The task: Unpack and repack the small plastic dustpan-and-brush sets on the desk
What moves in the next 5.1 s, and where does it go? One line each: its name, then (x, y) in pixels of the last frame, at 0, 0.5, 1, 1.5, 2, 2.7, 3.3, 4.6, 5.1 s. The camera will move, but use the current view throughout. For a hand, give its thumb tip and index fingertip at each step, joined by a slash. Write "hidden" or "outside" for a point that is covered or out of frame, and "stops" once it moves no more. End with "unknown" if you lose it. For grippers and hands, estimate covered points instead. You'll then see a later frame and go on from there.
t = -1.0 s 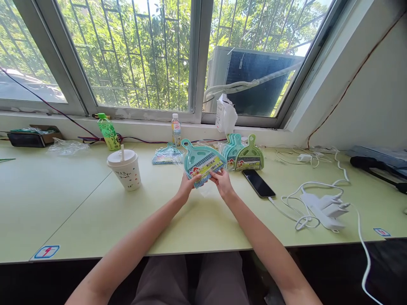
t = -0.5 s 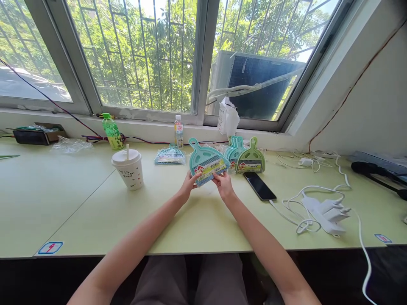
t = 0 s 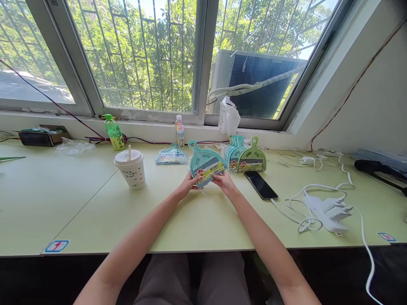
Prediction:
left hand: (204, 177)/(201, 171) (206, 177)/(200, 170) (204, 178)/(198, 168) (194, 174)/(191, 168) (193, 176)/(197, 174) (196, 177)/(196, 173) (197, 178)/(195, 172) (197, 183)/(197, 172) (198, 183)/(196, 173)
right hand: (211, 175)/(215, 170) (211, 174)/(214, 170) (211, 174)/(214, 172) (225, 171)/(224, 163) (215, 170)/(214, 170) (217, 170)/(213, 172) (215, 170)/(216, 173) (213, 174)/(217, 164) (214, 173)/(214, 171)

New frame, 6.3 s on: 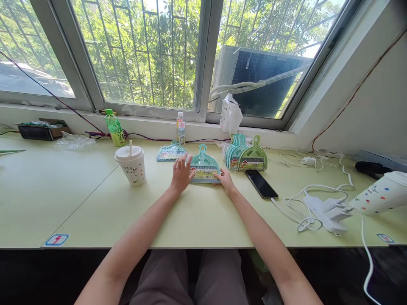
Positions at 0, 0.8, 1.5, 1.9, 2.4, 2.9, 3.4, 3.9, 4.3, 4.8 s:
teal dustpan-and-brush set in clear wrapper: (204, 167) (177, 151) (172, 148) stops
green dustpan: (254, 157) (254, 157) (254, 157) (254, 157) (250, 155) (201, 172) (198, 165) (201, 165) (198, 170) (202, 180)
small green brush with grey bristles: (254, 157) (254, 157) (254, 157) (254, 157) (250, 155) (201, 170) (197, 163) (201, 163) (197, 168) (201, 179)
yellow printed label card: (252, 165) (252, 165) (252, 165) (252, 165) (250, 164) (200, 181) (199, 174) (206, 173) (204, 176) (212, 182)
clear plastic bag: (254, 155) (254, 155) (254, 155) (254, 155) (250, 154) (201, 170) (198, 163) (200, 163) (196, 167) (193, 179)
left hand: (196, 172)/(194, 159) (176, 161)/(184, 157) (172, 157)/(178, 150) (193, 184)/(201, 183) (193, 185)/(200, 185) (192, 164)/(199, 166) (191, 167)/(188, 162) (192, 165)/(193, 164) (179, 160)/(182, 161) (191, 171)/(189, 172)
right hand: (213, 173)/(214, 169) (221, 164)/(209, 168) (243, 161)/(238, 159) (263, 155)/(274, 153) (262, 151)/(264, 153) (213, 164)/(215, 165) (200, 175)/(202, 183) (210, 170)/(217, 168) (208, 171)/(214, 165) (213, 177)/(212, 166)

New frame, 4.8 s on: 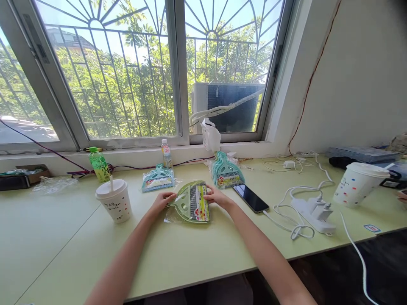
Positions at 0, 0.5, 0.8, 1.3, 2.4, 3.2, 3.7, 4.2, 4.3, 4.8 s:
green dustpan: (191, 202) (201, 188) (206, 183) (200, 187) (190, 204) (182, 200) (184, 204) (185, 203) (188, 201) (208, 226)
small green brush with grey bristles: (190, 202) (200, 186) (205, 182) (199, 186) (190, 208) (213, 197) (210, 208) (213, 202) (209, 194) (208, 220)
yellow printed label card: (201, 203) (208, 191) (212, 187) (206, 192) hidden hidden hidden (215, 185) (215, 182) (208, 191)
clear plastic bag: (181, 204) (173, 195) (160, 183) (155, 180) stops
left hand: (178, 195)/(178, 197) (166, 189)/(164, 192) (160, 189)/(158, 191) (162, 188)/(161, 192) (185, 193)/(186, 200) (169, 192)/(165, 200) (171, 196)/(168, 203) (170, 193)/(168, 203) (173, 193)/(171, 203) (189, 206)/(189, 209)
right hand: (201, 198)/(200, 187) (210, 187)/(212, 180) (215, 184)/(219, 179) (208, 187)/(212, 181) (192, 194)/(191, 192) (216, 180)/(216, 186) (206, 196)/(208, 196) (211, 189)/(211, 185) (209, 185)/(210, 181) (199, 206)/(195, 194)

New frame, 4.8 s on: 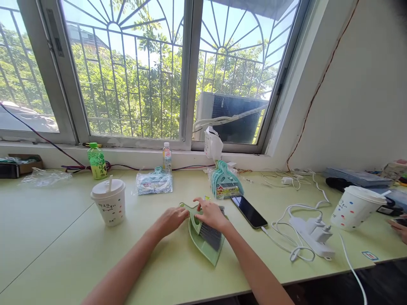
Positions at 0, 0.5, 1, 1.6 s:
green dustpan: (205, 237) (203, 236) (204, 237) (206, 228)
yellow printed label card: (207, 200) (203, 199) (198, 202) (200, 199)
right hand: (197, 215)/(194, 201) (195, 221)/(192, 209) (194, 225)/(191, 212) (195, 221)/(193, 209)

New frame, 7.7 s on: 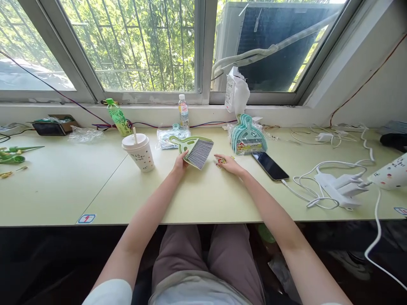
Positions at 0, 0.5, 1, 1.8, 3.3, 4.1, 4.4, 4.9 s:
green dustpan: (197, 151) (203, 158) (204, 156) (208, 159) (206, 157) (214, 154) stops
small green brush with grey bristles: (197, 151) (202, 158) (203, 154) (207, 156) (205, 154) (213, 151) stops
yellow printed label card: (222, 160) (207, 158) (208, 162) (215, 164) (212, 160) (218, 157) stops
clear plastic bag: (172, 139) (172, 139) (172, 139) (172, 139) (174, 143) (171, 157) (173, 158) (175, 159)
right hand: (218, 164)/(213, 156) (213, 156)/(208, 146) (214, 155)/(211, 144) (218, 156)/(228, 150) (215, 159)/(216, 154) (221, 158)/(224, 154) stops

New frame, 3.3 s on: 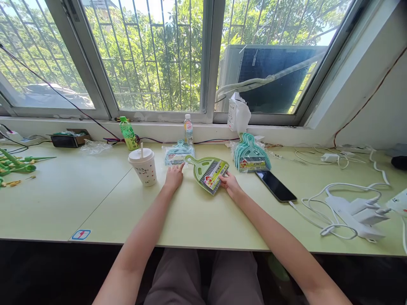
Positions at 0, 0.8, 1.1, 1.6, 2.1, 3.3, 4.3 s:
green dustpan: (209, 173) (217, 170) (218, 170) (219, 170) (218, 171) (214, 171) (212, 167)
small green brush with grey bristles: (208, 170) (216, 168) (217, 167) (218, 167) (216, 169) (213, 169) (210, 164)
yellow printed label card: (216, 176) (222, 174) (223, 174) (224, 174) (223, 174) (220, 174) (217, 172)
clear plastic bag: (178, 158) (175, 172) (176, 173) (179, 174) (181, 171) (182, 158) (206, 158)
left hand: (182, 173)/(186, 163) (194, 173)/(187, 160) (186, 176)/(194, 173) (197, 177)/(198, 168) (184, 171)/(187, 174) (183, 164)/(184, 163) (204, 170)/(208, 173)
right hand: (218, 176)/(220, 171) (225, 175)/(228, 170) (226, 175)/(229, 170) (227, 175)/(229, 170) (225, 175)/(228, 171) (223, 174)/(226, 170) (218, 172)/(222, 168)

